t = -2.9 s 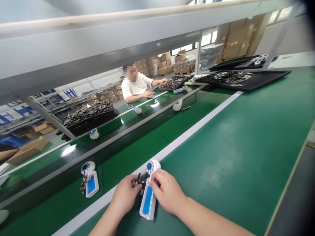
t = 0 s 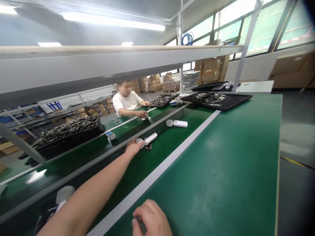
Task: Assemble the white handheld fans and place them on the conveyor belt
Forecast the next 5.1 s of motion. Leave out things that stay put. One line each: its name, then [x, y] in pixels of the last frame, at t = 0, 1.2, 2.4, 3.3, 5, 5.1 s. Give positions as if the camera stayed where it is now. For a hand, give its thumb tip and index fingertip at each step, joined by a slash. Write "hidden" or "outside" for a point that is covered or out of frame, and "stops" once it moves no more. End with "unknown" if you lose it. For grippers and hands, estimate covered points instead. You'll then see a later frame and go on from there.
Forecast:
white handheld fan with blue battery: [147, 140] outside outside outside outside outside
left hand: [144, 143]/[142, 142] outside outside outside outside outside

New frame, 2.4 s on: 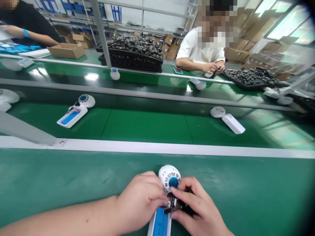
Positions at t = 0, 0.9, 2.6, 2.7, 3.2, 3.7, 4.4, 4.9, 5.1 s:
white handheld fan with blue battery: [165, 202] [158, 198] [163, 197] [159, 192] hidden hidden hidden hidden hidden
white handheld fan with blue battery: [228, 120] [228, 120] [228, 120] [228, 120] [228, 120] [167, 115] [169, 199] [135, 201] [135, 202]
left hand: [171, 199]/[167, 210] [164, 202]/[167, 219] [167, 215]/[174, 221] [167, 206]/[172, 207] [150, 102]/[145, 101] [178, 108]/[172, 108] [183, 232]/[185, 187] [119, 183]/[129, 187] [129, 209]/[129, 172]

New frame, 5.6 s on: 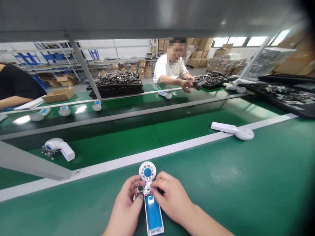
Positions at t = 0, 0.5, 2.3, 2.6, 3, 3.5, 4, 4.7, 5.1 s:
white handheld fan with blue battery: [151, 197] [150, 197] [157, 196] [159, 196] [136, 174] [96, 135] stops
white handheld fan with blue battery: hidden [212, 114] [212, 114] [212, 114] [212, 114] [212, 114] [188, 121] [219, 184] [211, 189]
left hand: [140, 193]/[141, 178] [149, 190]/[152, 194] unknown
right hand: [154, 188]/[149, 190] [154, 191]/[152, 195] [156, 192]/[155, 198] [159, 193]/[156, 199] [163, 176]/[163, 173] [190, 123]/[193, 120] [177, 128]/[179, 129] [198, 196]/[194, 188] [197, 191]/[194, 185]

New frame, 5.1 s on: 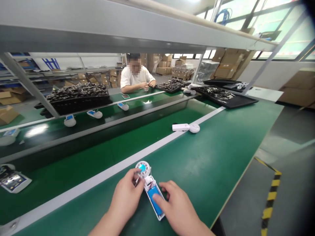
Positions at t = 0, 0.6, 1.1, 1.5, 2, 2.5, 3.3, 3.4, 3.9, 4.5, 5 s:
white handheld fan with blue battery: [151, 189] [153, 184] [154, 182] [157, 182] [155, 183] [128, 174] [82, 158] stops
white handheld fan with blue battery: hidden hidden [172, 115] [172, 115] [172, 115] [172, 115] [157, 150] [156, 163] [152, 180] [156, 179] [161, 179]
left hand: [144, 179]/[143, 172] [141, 177]/[142, 176] [141, 187]/[146, 179] [141, 187]/[147, 180] [143, 190]/[147, 183] unknown
right hand: [157, 193]/[156, 187] [152, 172]/[149, 175] [149, 182]/[148, 188] [150, 183]/[148, 187] [148, 183]/[146, 187] [160, 169]/[155, 169] [159, 168]/[154, 163] [155, 174]/[148, 166] [150, 181]/[147, 184] [149, 179]/[145, 183] [149, 179]/[150, 188]

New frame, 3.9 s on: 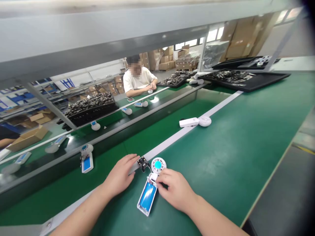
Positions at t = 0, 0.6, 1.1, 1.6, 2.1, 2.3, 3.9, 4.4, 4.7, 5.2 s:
white handheld fan with blue battery: [151, 186] [156, 184] [161, 184] [160, 191] [159, 193] [158, 196] [66, 169] stops
white handheld fan with blue battery: hidden hidden hidden [200, 110] [200, 110] [200, 110] [200, 110] [185, 111] [176, 116] [145, 174]
left hand: [134, 173]/[141, 160] [146, 179]/[148, 176] [150, 186]/[153, 178] [152, 187]/[151, 184] [154, 189]/[155, 185] [153, 190]/[155, 186] [168, 126]/[165, 124] [175, 114]/[171, 114] [167, 116]/[163, 115] [142, 165]/[144, 167]
right hand: [159, 183]/[156, 187] [157, 182]/[154, 186] [158, 181]/[159, 191] [159, 185]/[163, 192] [161, 187]/[164, 194] [160, 187]/[164, 194] [151, 186]/[148, 184] [158, 163]/[155, 165] unknown

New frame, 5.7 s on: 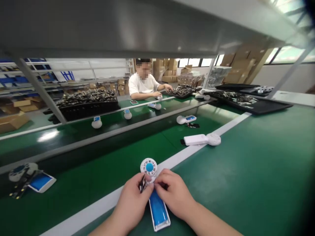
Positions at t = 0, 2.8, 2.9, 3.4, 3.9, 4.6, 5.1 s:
white handheld fan with blue battery: [155, 194] [112, 189] stops
white handheld fan with blue battery: [186, 119] [186, 119] [186, 119] [146, 130] [143, 128] [155, 204] [163, 207]
left hand: [152, 183]/[152, 185] [266, 218]/[270, 213] [211, 167]/[240, 185] [143, 131]/[140, 134] [147, 136]/[140, 131] [124, 224]/[147, 208] [142, 232]/[149, 225]
right hand: [158, 185]/[153, 189] [224, 162]/[200, 156] [234, 172]/[218, 170] [224, 157]/[224, 153] [208, 160]/[205, 156] [169, 208]/[159, 211] [166, 217]/[159, 222]

